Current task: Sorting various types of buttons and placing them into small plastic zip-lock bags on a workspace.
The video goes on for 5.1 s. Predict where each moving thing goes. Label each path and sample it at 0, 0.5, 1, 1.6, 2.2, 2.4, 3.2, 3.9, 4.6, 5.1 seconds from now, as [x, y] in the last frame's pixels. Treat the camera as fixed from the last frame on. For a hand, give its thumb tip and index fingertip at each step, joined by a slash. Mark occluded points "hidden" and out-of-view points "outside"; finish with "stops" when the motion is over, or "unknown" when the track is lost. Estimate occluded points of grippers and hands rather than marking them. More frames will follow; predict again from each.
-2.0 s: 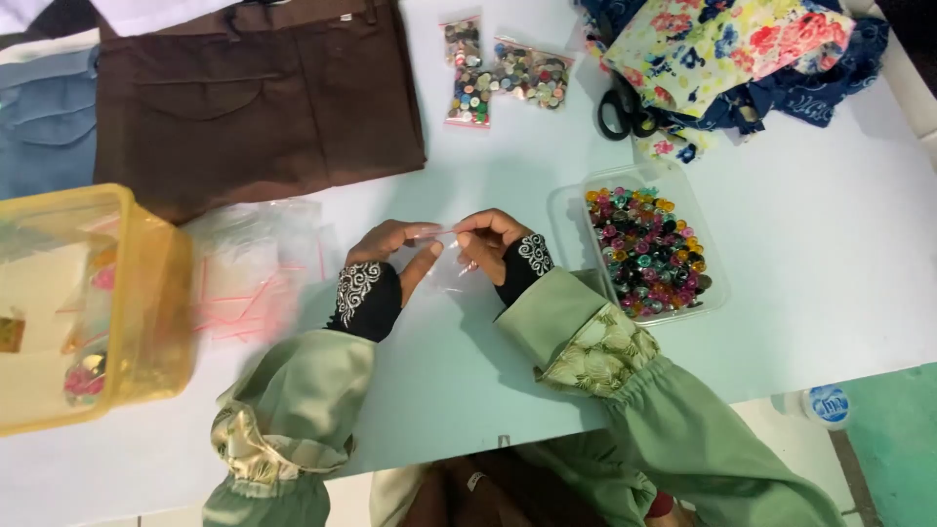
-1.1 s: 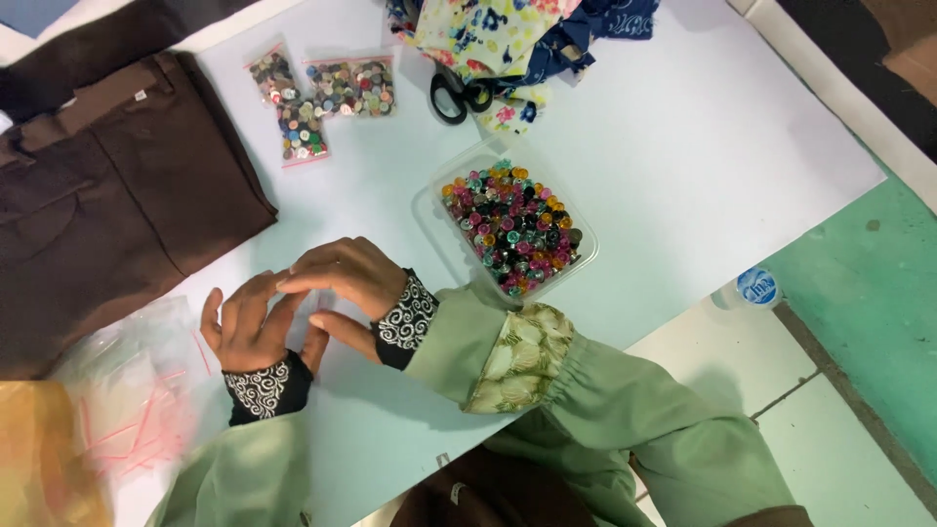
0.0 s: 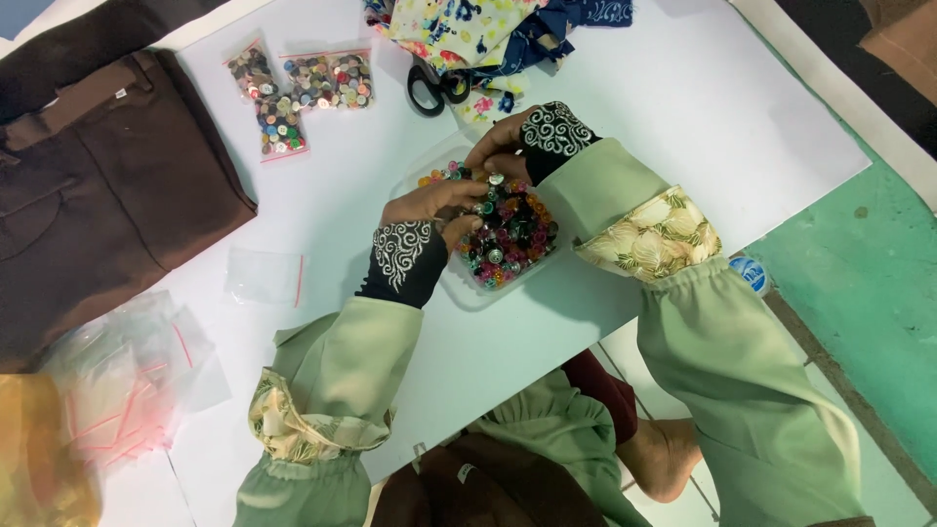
pink button: hidden hidden hidden hidden hidden hidden hidden [420, 255] [366, 280] [331, 297]
left hand: [486, 205]/[481, 189] [475, 212]/[486, 189] [498, 230]/[506, 216] [496, 215]/[486, 232] [486, 219]/[496, 204] [482, 213]/[485, 196] [481, 215]/[476, 226] [449, 256]/[422, 241] [348, 297]/[344, 281] [492, 231]/[493, 221]
right hand: [482, 179]/[470, 170] [489, 155]/[471, 159] [528, 208]/[517, 215] [522, 244]/[512, 234] [497, 264]/[504, 249] [489, 240]/[493, 236] [489, 189]/[507, 182] [479, 208]/[474, 189] [356, 325]/[360, 319] [533, 253]/[525, 241]

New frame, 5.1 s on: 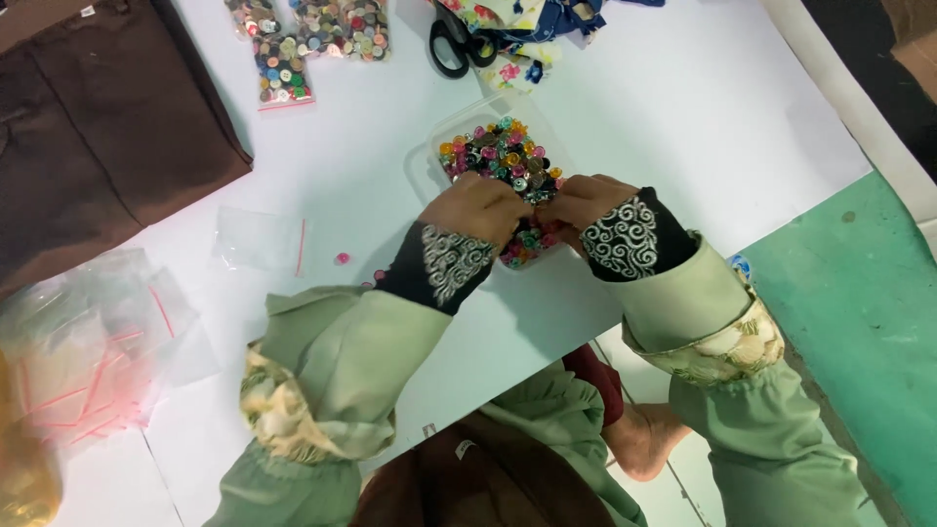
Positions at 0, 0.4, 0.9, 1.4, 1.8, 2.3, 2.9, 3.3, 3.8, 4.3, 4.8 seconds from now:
pink button: hidden hidden [527, 175] [521, 173] [520, 163] [508, 154] [515, 155] [503, 181] [375, 274] [367, 283] [358, 293]
pink button: hidden hidden [541, 193] [544, 181] [545, 172] hidden hidden hidden hidden hidden hidden
left hand: [522, 201]/[521, 192] [525, 182]/[498, 199] [526, 181]/[526, 165] [522, 173]/[521, 154] [525, 170]/[526, 151] [509, 159]/[514, 143] [519, 163]/[517, 143] [493, 194]/[508, 173] [371, 273]/[380, 262] [410, 263]/[412, 245] [537, 217]/[528, 215]
right hand: [551, 229]/[544, 216] [522, 236]/[518, 209] [533, 194]/[533, 192] [544, 195]/[543, 174] [541, 188]/[535, 171] [551, 172]/[530, 153] [546, 179]/[532, 158] [540, 208]/[530, 191] [530, 212]/[525, 209] [538, 214]/[535, 204] [563, 205]/[555, 175]

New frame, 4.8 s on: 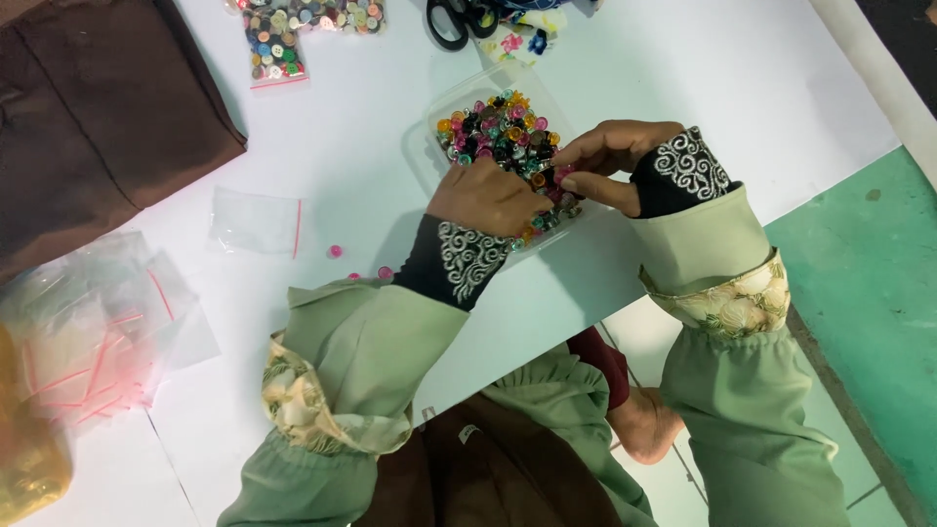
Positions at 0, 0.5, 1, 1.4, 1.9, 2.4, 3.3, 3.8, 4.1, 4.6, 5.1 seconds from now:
pink button: [564, 176] [572, 180] [572, 184] [570, 184] [410, 267] [377, 267] hidden hidden hidden hidden hidden
left hand: [539, 199]/[529, 196] [540, 184]/[530, 202] [545, 164]/[527, 203] [543, 203]/[547, 193] [353, 234]/[332, 221] [330, 246]/[333, 243] [476, 123]/[481, 140] [500, 117]/[493, 128] [497, 119]/[485, 139] [482, 135]/[460, 148] [505, 153]/[480, 164]
right hand: [566, 186]/[557, 153] [576, 186]/[574, 162] [577, 194]/[573, 172] [577, 193]/[570, 174] [400, 274]/[389, 260] [376, 264]/[359, 256] [488, 121]/[495, 120] [535, 192]/[523, 179] [496, 153]/[516, 143] [507, 160]/[502, 151] [516, 152]/[517, 144]

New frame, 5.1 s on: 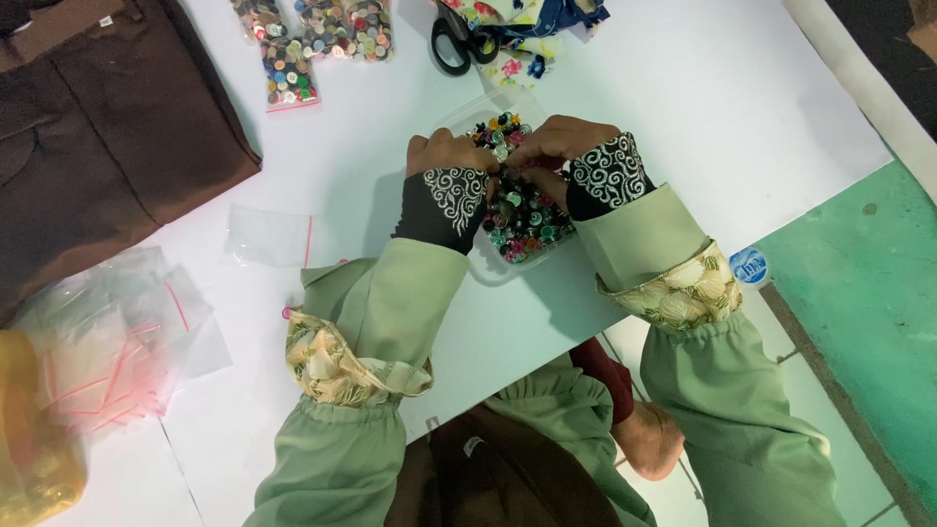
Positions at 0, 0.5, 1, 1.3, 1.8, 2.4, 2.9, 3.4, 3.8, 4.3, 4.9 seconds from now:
pink button: hidden hidden [392, 264] [374, 252] hidden hidden hidden hidden hidden hidden hidden
left hand: [501, 169]/[478, 180] [497, 178]/[498, 174] [361, 273]/[347, 263] [333, 294]/[335, 290] [295, 280]/[292, 260] [278, 275]/[283, 258] [275, 276]/[276, 258] [255, 276]/[263, 255] [248, 276]/[254, 253] [325, 314]/[288, 275] [339, 310]/[316, 274]
right hand: [510, 168]/[510, 161] [511, 160]/[504, 156] [389, 265]/[375, 265] [374, 253]/[361, 250] [370, 238]/[381, 239] [331, 270]/[323, 263] [345, 257]/[332, 254] [345, 267]/[343, 267] [337, 309]/[332, 304] [336, 303]/[325, 234] [362, 266]/[373, 248]

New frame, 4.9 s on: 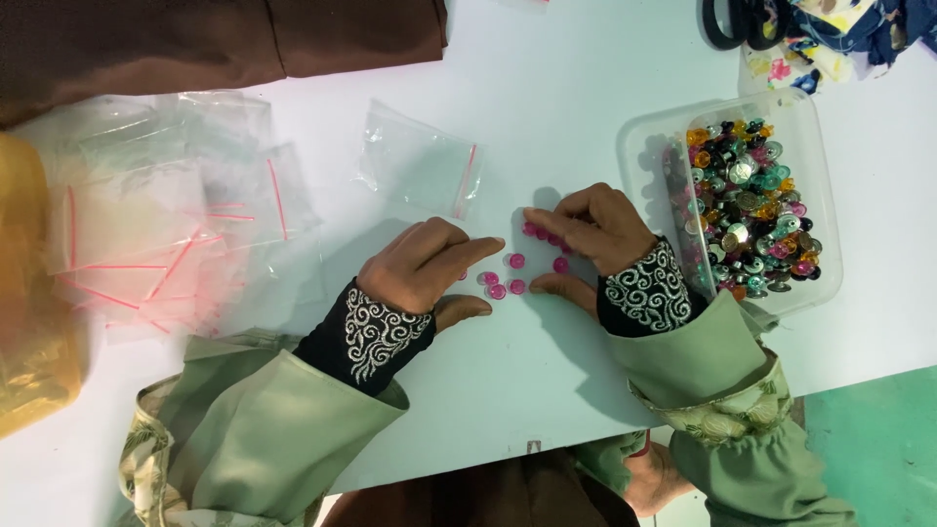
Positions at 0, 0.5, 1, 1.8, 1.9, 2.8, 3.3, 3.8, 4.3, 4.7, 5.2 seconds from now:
small clear zip-lock bag: [420, 161] [420, 161] [420, 161] [412, 168] [412, 166] [468, 191] [470, 210] [481, 226] [470, 235] [474, 222] [458, 226]
left hand: [496, 295]/[495, 244] [496, 291]/[504, 251] [477, 244]/[471, 207] [437, 225]/[425, 217] [439, 223]/[426, 221] [461, 207]/[466, 206] [476, 221]/[484, 221] [477, 232]/[473, 233] [487, 254]/[461, 253] [490, 262]/[478, 241] [506, 274]/[486, 229]
right hand: [528, 245]/[540, 226] [523, 243]/[534, 265] [507, 306]/[503, 231] [516, 270]/[511, 214] [521, 259]/[519, 210] [479, 246]/[496, 157] [499, 223]/[488, 195] [513, 233]/[508, 238] [495, 251]/[494, 260] [505, 253]/[501, 251] [501, 247]/[491, 247]

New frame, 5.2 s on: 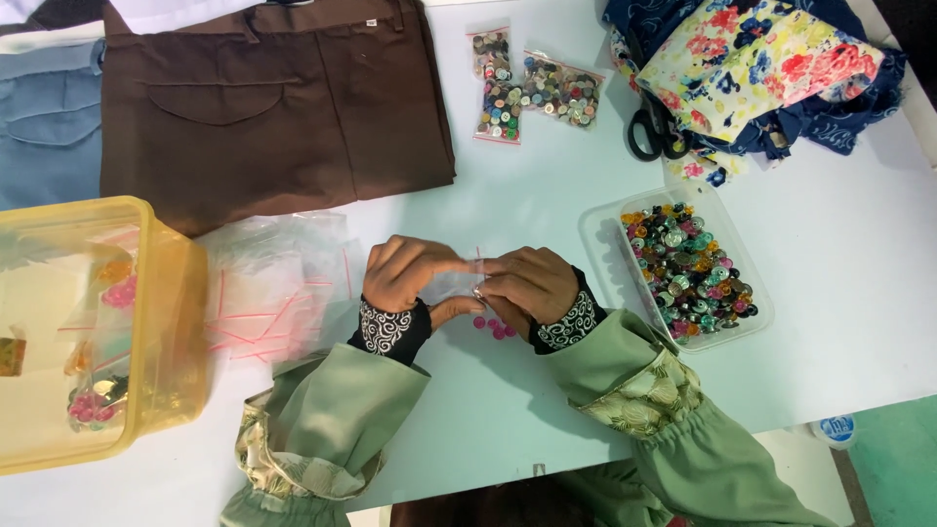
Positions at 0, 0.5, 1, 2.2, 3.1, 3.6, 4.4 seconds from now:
small clear zip-lock bag: [460, 280] [457, 278] [454, 282] [449, 285] [449, 295] stops
left hand: [487, 299]/[469, 268] [485, 311]/[470, 243] [485, 303]/[469, 249] [466, 277]/[470, 252] [466, 262]/[465, 264] [457, 259]/[464, 265] [466, 269]/[462, 267]
right hand: [485, 285]/[479, 286] [477, 294]/[478, 296] [478, 298]/[471, 291] [460, 319]/[455, 297] [454, 337]/[448, 310] [454, 343]/[444, 307] [451, 336]/[443, 310]

